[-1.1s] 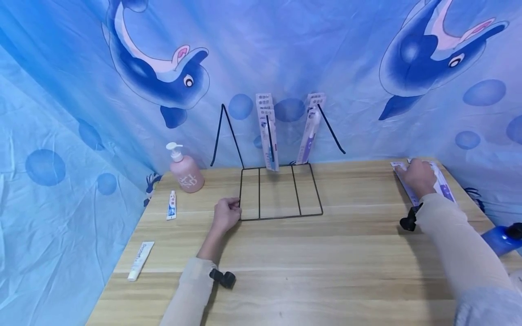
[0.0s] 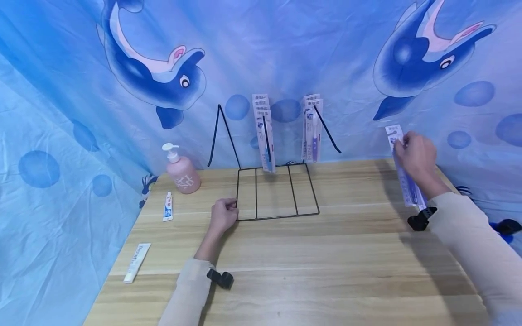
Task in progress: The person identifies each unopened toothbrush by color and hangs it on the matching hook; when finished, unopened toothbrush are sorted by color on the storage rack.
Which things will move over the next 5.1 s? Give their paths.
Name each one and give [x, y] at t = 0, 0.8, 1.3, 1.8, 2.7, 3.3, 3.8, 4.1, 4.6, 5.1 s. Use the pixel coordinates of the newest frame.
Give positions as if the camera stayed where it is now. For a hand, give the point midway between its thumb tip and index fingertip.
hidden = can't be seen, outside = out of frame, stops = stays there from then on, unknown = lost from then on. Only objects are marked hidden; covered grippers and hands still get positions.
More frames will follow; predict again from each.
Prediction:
packaged purple toothbrush: [403, 167] [370, 169] [355, 183] [334, 167] [313, 133] stops
packaged purple toothbrush: [421, 190] [421, 190] [421, 190] [421, 190] [421, 190] [421, 190] [421, 190] [415, 183] [412, 183] [418, 178]
right hand: [400, 141] [368, 153] [352, 168] [334, 157] [315, 125] [325, 134] [405, 151] [416, 165] [414, 172] [414, 156]

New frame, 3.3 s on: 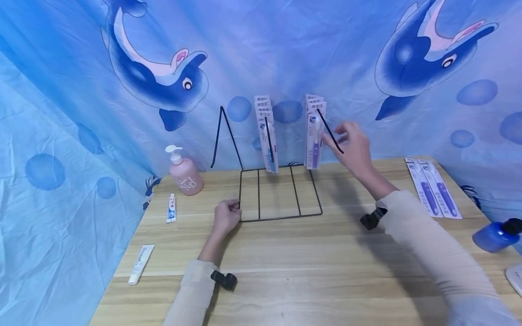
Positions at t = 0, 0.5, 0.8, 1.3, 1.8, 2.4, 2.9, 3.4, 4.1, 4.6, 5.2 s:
packaged purple toothbrush: [426, 188] [426, 188] [418, 182] [415, 183] [421, 177] [392, 158] [359, 180] [347, 181] [316, 140] stops
right hand: [327, 134] [408, 151] [419, 165] [417, 172] [417, 155] [389, 140] [358, 166] [344, 166] [319, 132] [317, 132] [386, 137]

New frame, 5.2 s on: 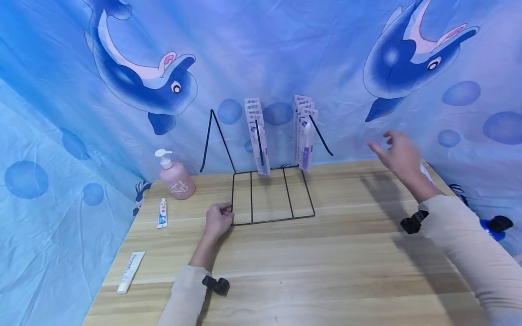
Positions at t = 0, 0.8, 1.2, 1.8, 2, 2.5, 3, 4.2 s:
packaged purple toothbrush: [427, 177] [422, 184] [419, 182] [420, 176] [421, 170] [392, 153] [348, 178] [299, 155]
right hand: [375, 138] [428, 172] [425, 173] [423, 163] [422, 151] [394, 131] [359, 162] [313, 145]

